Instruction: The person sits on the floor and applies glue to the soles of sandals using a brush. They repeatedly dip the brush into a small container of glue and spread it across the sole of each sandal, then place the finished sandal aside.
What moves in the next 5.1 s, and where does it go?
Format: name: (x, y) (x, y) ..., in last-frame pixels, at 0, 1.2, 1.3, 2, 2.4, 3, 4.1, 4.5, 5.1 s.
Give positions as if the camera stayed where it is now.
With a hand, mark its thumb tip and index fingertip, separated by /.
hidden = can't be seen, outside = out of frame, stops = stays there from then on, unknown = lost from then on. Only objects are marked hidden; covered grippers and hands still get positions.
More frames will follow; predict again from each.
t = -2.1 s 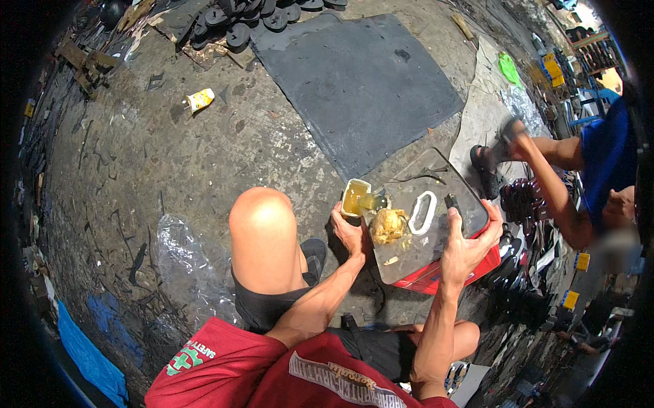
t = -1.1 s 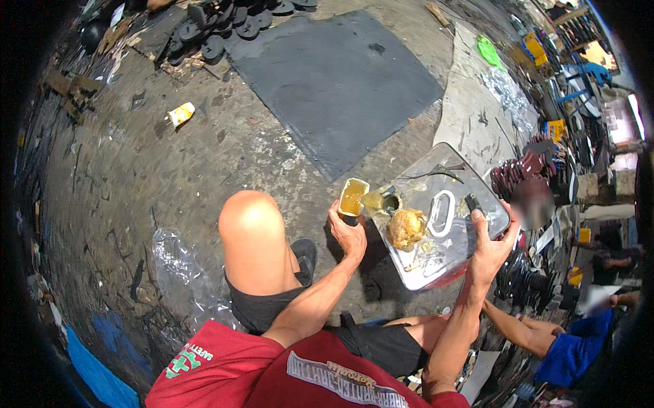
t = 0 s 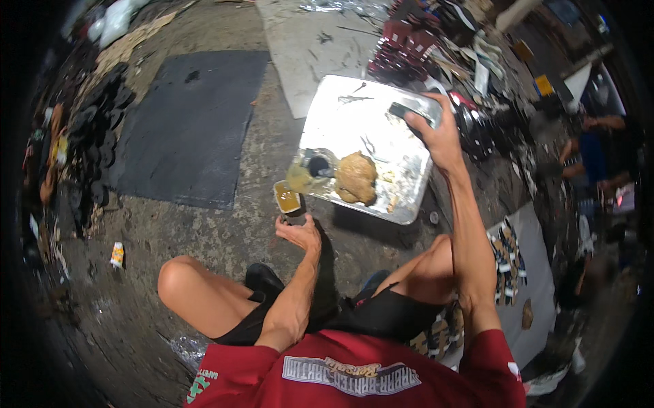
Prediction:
large red metal glue tin: (366, 150) (354, 158) (361, 158) (366, 155) (377, 151) (380, 150) (379, 149) (387, 147) (402, 155)
small round tin cap: (433, 217) (433, 217) (433, 217) (378, 250) (309, 156) (275, 186) (293, 156) (343, 155) (393, 153)
left hand: (305, 215)/(284, 217) (413, 226)/(421, 219) (417, 226)/(421, 223) (367, 267)/(368, 260) (294, 174)/(297, 163) (269, 200)/(268, 190) (286, 179)/(283, 171) (332, 175)/(340, 166) (282, 145)/(259, 131)
right hand: (408, 115)/(421, 95) (396, 124)/(418, 104) (402, 126)/(424, 106) (410, 126)/(426, 109) (420, 120)/(432, 106) (421, 116)/(432, 104) (423, 111)/(434, 101) (428, 112)/(436, 105) (450, 125)/(453, 118)

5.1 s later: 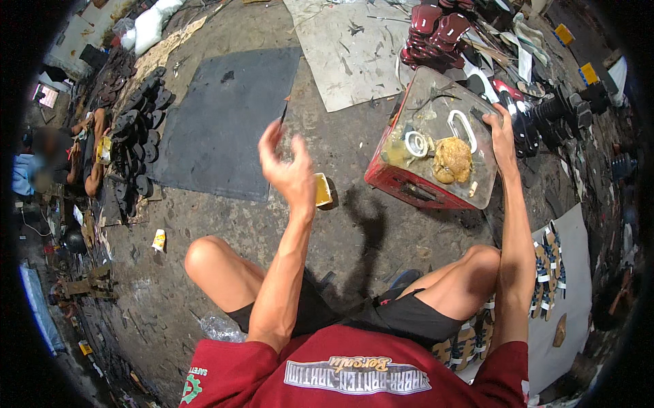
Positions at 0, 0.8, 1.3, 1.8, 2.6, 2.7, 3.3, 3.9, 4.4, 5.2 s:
large red metal glue tin: (437, 146) (440, 145) (424, 150) stops
small rectangular glue container: (322, 190) (317, 190) (288, 172) outside hidden hidden hidden hidden hidden hidden
left hand: (301, 137)/(279, 125) (330, 202)/(314, 200) (299, 191)/(285, 190) (203, 94)/(182, 77) unknown
right hand: (489, 113)/(493, 105) (494, 112)/(502, 102) (498, 118)/(510, 116) (493, 338)/(491, 340) (189, 360)/(188, 355) (177, 348)/(175, 342) (206, 381)/(205, 372) outside/(259, 407) outside unknown

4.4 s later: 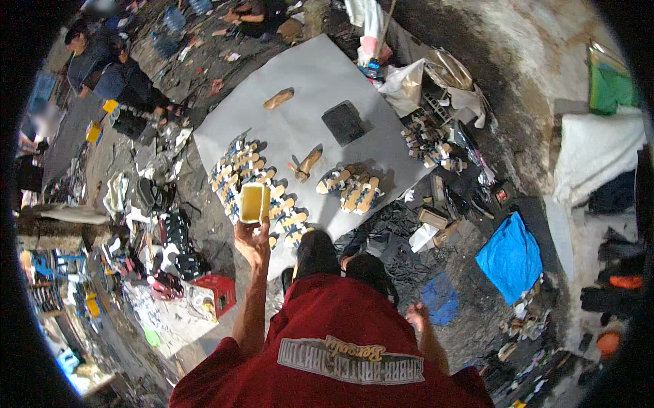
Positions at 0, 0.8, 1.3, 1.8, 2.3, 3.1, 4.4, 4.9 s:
small rectangular glue container: (253, 203) (249, 99) (233, 62) (231, 76) (219, 110) (269, 138) (283, 139) (283, 139)
left hand: (267, 218)/(257, 219) (261, 114)/(252, 120) (248, 73)/(238, 78) (251, 84)/(237, 92) (241, 116)/(228, 128) (285, 140)/(273, 148) (295, 147)/(291, 154) (331, 195)/(332, 212)
right hand: (409, 305)/(410, 307) (396, 102)/(398, 105) (393, 87)/(396, 89) (308, 59)/(309, 61) (293, 64)/(296, 65) (280, 103)/(280, 104) (274, 126)/(269, 128) (313, 165)/(310, 164)

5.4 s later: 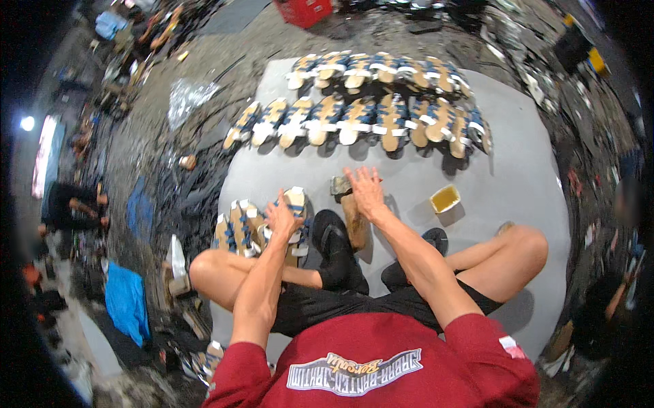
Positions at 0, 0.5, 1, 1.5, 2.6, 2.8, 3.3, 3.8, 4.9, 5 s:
blue and white strapped sandal: (295, 216) (278, 177) (309, 176) (312, 177) (293, 175) (274, 180) (248, 190) (250, 198) (233, 238) (228, 236)
brush with orange-tipped handle: (347, 185) (406, 177) (450, 195) (454, 205) (458, 216) stops
wooden shoe last: (355, 220) (355, 220) (355, 220) (355, 220) (355, 220) (355, 220) (351, 205) (362, 206) (266, 276) (261, 266)
left hand: (299, 224)/(278, 192) (262, 162)/(273, 153) (285, 161)/(307, 148) (289, 162)/(311, 150) (258, 168)/(293, 142) (242, 171)/(291, 140) (218, 190)/(257, 146) (220, 194)/(255, 155) (239, 245)/(272, 219) (241, 242)/(266, 217)
right hand: (352, 189)/(345, 170) (411, 194)/(413, 177) (452, 212)/(458, 200) (457, 221)/(463, 207) (459, 221)/(470, 211) (388, 218)/(400, 201) (352, 220)/(363, 200) (367, 211)/(370, 200) (285, 266)/(285, 235) (277, 254)/(284, 227)

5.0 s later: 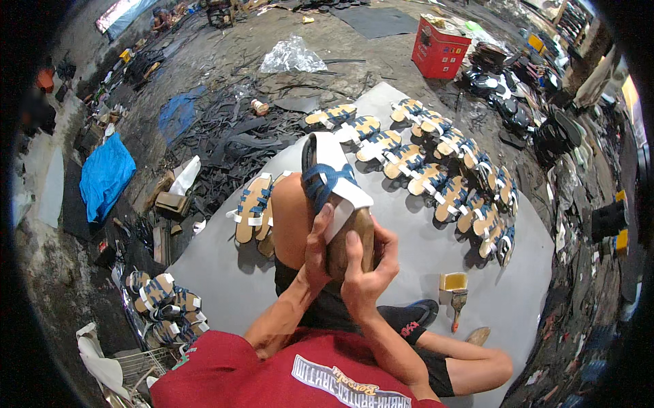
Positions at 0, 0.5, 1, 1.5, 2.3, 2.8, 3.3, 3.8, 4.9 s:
blue and white strapped sandal: (331, 196) (340, 197) (341, 194) (385, 232) (420, 271) (435, 281) (421, 251) (381, 257) (376, 269)
brush with orange-tipped handle: (458, 307) (458, 307) (458, 307) (458, 307) (454, 307) (477, 288) (461, 269) (452, 258) (458, 268)
wooden shoe last: (350, 243) (355, 242) (358, 236) (406, 284) (417, 298) (427, 311) (415, 282) hidden hidden
left hand: (324, 209)/(355, 205) (332, 204)/(355, 203) (336, 205)/(361, 200) (328, 221)/(363, 206) (412, 242)/(430, 253) (429, 254)/(444, 266) (413, 222)/(428, 232) (369, 218)/(400, 238) (360, 228)/(391, 243)
right hand: (351, 241)/(370, 223) (354, 229)/(369, 198) (353, 229)/(373, 199) (417, 249)/(399, 232) (460, 303)/(451, 300) (478, 286)/(474, 284) (464, 266)/(454, 264) (441, 260)/(447, 260) (449, 265)/(448, 274)

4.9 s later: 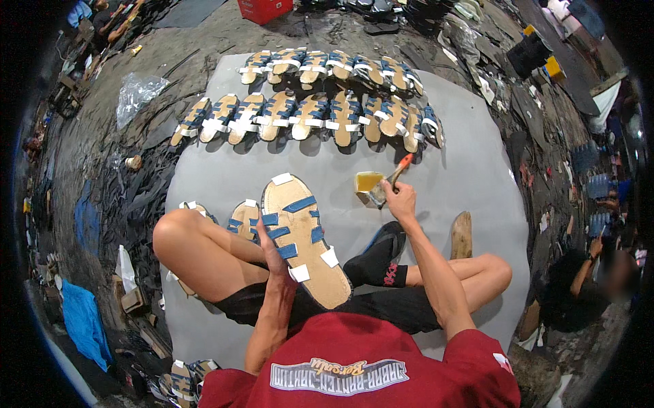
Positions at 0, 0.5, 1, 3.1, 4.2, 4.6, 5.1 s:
blue and white strapped sandal: (304, 241) (321, 236) (327, 235) (321, 276) (303, 260) (309, 257) (284, 251)
brush with orange-tipped handle: (391, 180) (430, 135) (390, 190) (315, 234) (364, 187) (362, 188) (362, 194)
left hand: (260, 215)/(301, 206) (272, 203)/(314, 198) (287, 223)/(321, 201) (295, 225)/(318, 213) (254, 228)/(303, 222) (271, 217)/(307, 217) (248, 225)/(290, 215)
right hand: (383, 181)/(389, 188) (435, 127)/(415, 126) (356, 197)/(360, 187) (320, 242)/(312, 222) (339, 220)/(342, 210) (329, 219)/(327, 203) (348, 216)/(351, 205)

